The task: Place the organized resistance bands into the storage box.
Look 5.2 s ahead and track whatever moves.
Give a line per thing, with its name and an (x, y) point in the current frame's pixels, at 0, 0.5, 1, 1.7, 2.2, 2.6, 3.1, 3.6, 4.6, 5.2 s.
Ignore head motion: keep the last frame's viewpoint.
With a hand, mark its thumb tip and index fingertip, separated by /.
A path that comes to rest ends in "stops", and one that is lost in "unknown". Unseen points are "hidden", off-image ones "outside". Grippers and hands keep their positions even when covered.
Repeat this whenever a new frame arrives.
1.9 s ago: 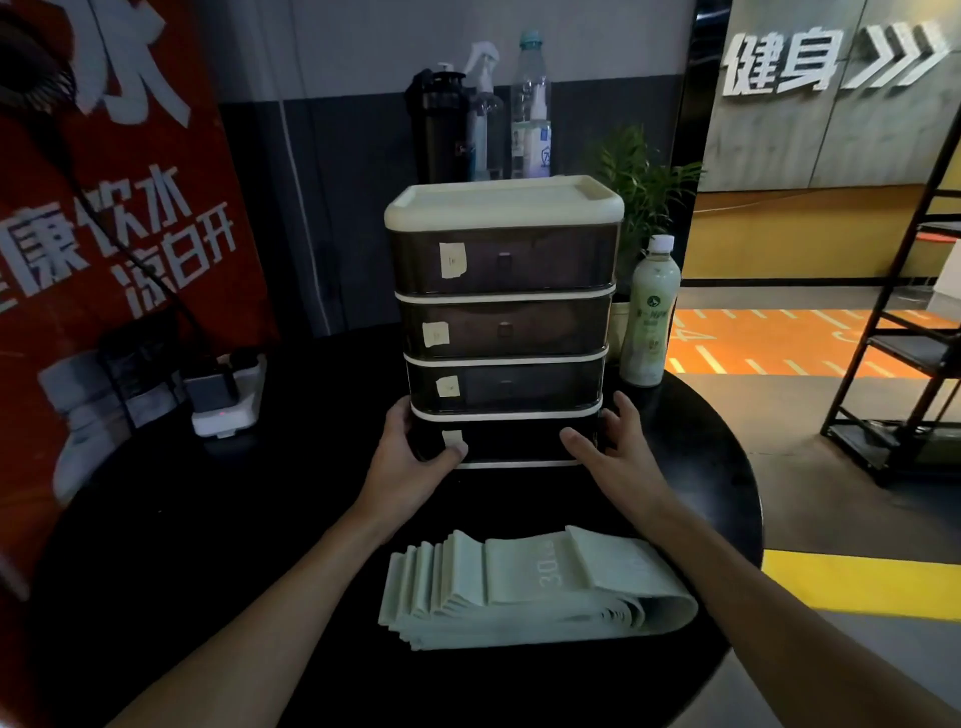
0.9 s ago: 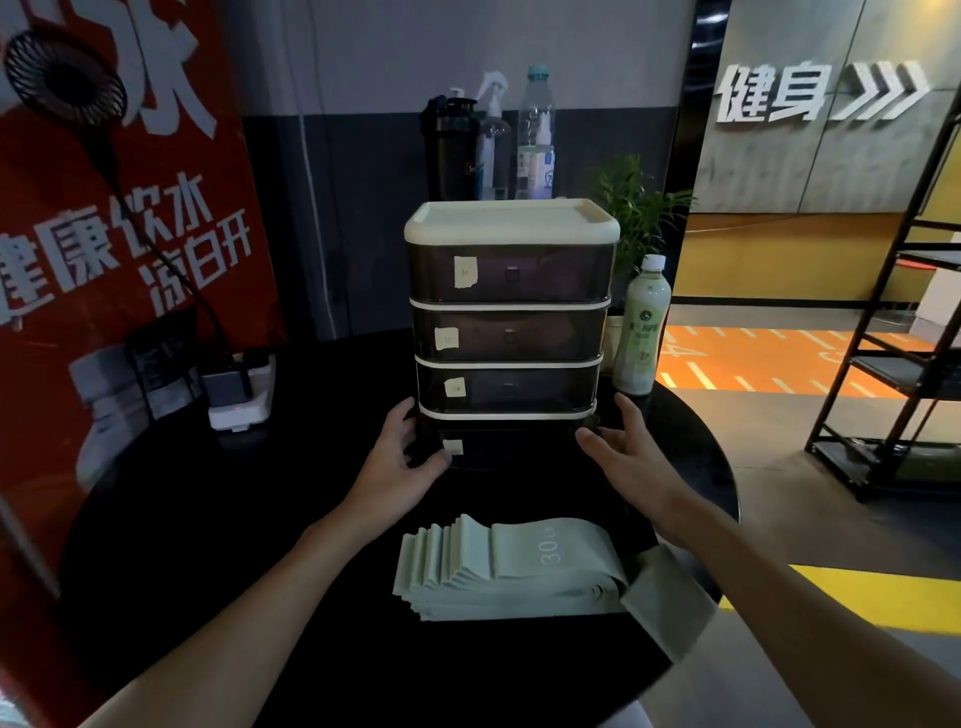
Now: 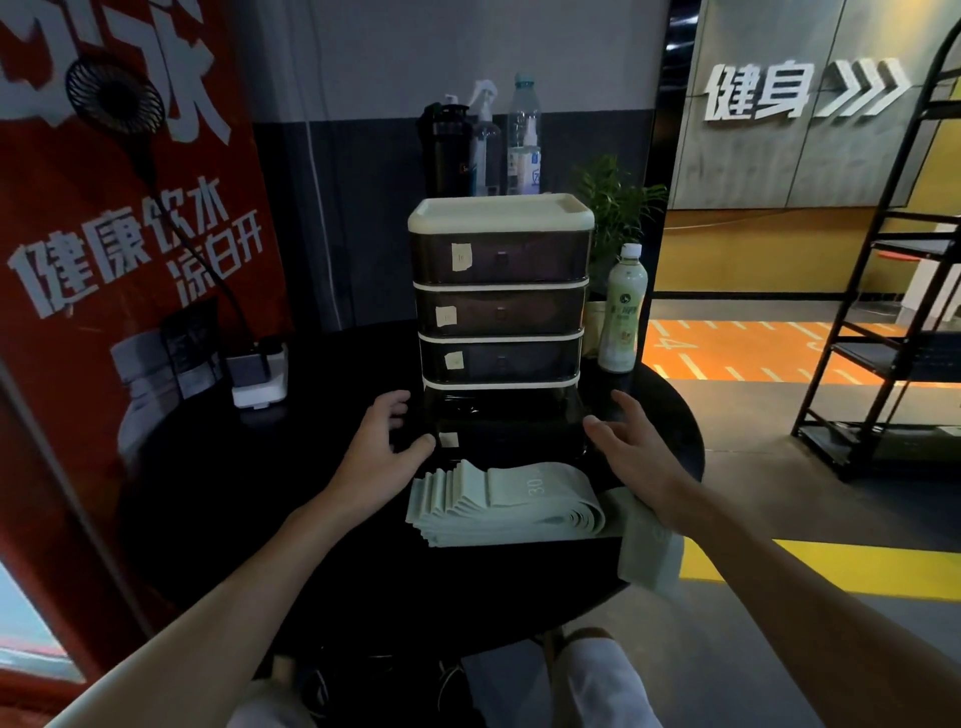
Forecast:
folded pale green resistance bands: (515, 504) (541, 515) (540, 514) (540, 519) (524, 508) (505, 500) (507, 510) (503, 524) (482, 502) (475, 502)
left hand: (430, 434)/(411, 392) (561, 482)/(564, 482) (565, 481)/(565, 487) (607, 475)/(595, 487) (607, 429)/(560, 469) (502, 442)/(475, 468) (502, 476)/(493, 482) (502, 522)/(491, 489) (483, 539)/(469, 441) (478, 539)/(464, 433)
right hand: (585, 415)/(610, 388) (617, 509)/(609, 478) (620, 470)/(609, 480) (640, 464)/(629, 454) (610, 436)/(592, 443) (553, 448)/(544, 451) (528, 470)/(515, 472) (522, 525)/(514, 467) (501, 555)/(499, 447) (490, 528)/(470, 447)

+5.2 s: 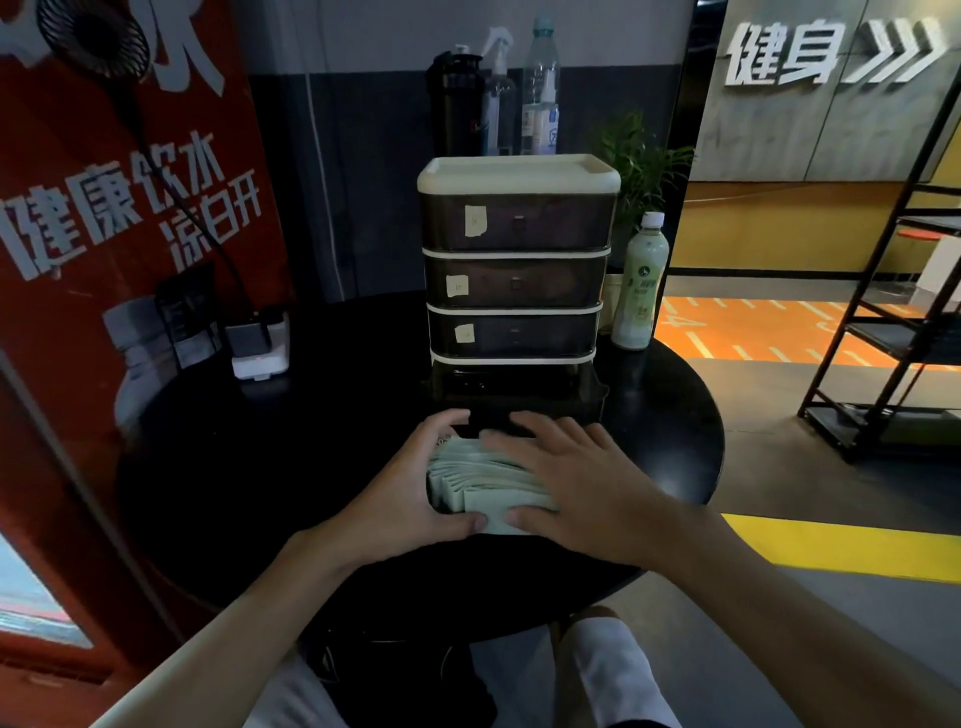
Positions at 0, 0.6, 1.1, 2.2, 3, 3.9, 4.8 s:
folded pale green resistance bands: (488, 482) (513, 481) (516, 384) (520, 378) (521, 384) (514, 377) (514, 377)
smoky translucent drawer with label: (517, 399) (517, 399) (517, 399) (517, 399) (517, 399) (513, 388) (510, 369)
left hand: (491, 520)/(478, 410) (484, 511)/(472, 449) (480, 413)/(475, 357) (497, 399)/(490, 357) (486, 400)/(486, 367) (470, 422)/(439, 346) (471, 387)/(435, 334)
right hand: (505, 510)/(484, 426) (551, 518)/(547, 427) (550, 412)/(561, 353) (541, 388)/(557, 357) (543, 391)/(563, 362) (555, 416)/(603, 337) (544, 386)/(584, 341)

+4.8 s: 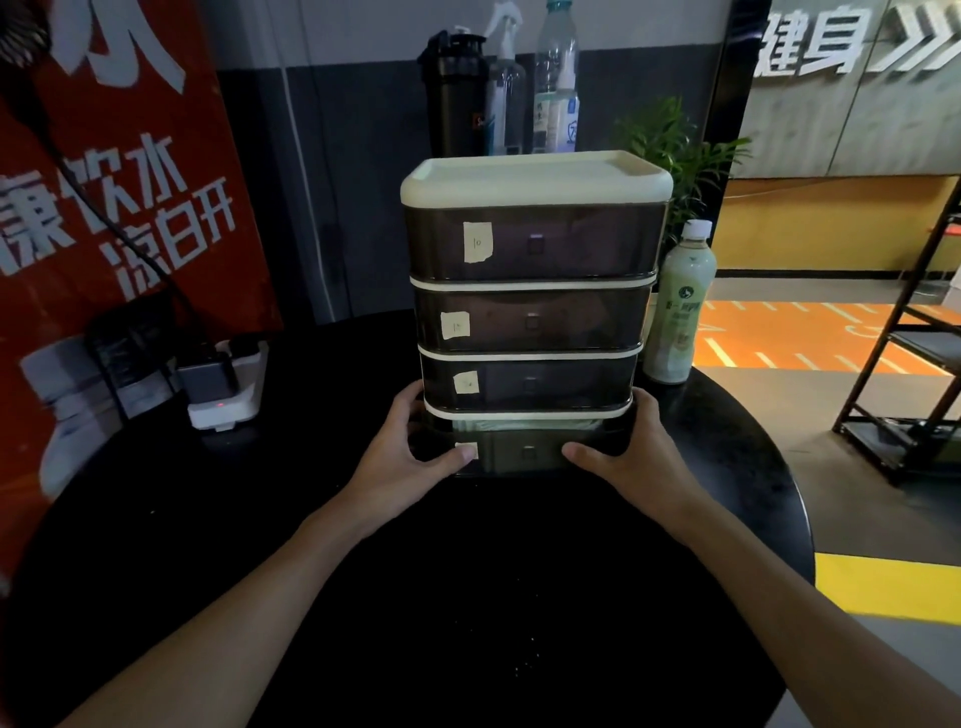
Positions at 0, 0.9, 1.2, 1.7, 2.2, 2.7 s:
four-drawer storage box with cream top: (533, 312) (532, 317) (496, 321) (369, 315) (332, 289) (333, 272)
smoky translucent drawer with label: (527, 452) (529, 443) (500, 448) (394, 439) (358, 395) (356, 369)
left hand: (473, 448)/(429, 378) (482, 442)/(429, 359) (450, 440)/(395, 346) (341, 377)/(258, 288) (320, 343)/(239, 262) (319, 317)/(254, 255)
right hand: (567, 446)/(615, 384) (581, 413)/(620, 346) (550, 419)/(590, 334) (428, 360)/(465, 288) (377, 330)/(418, 269) (366, 314)/(405, 258)

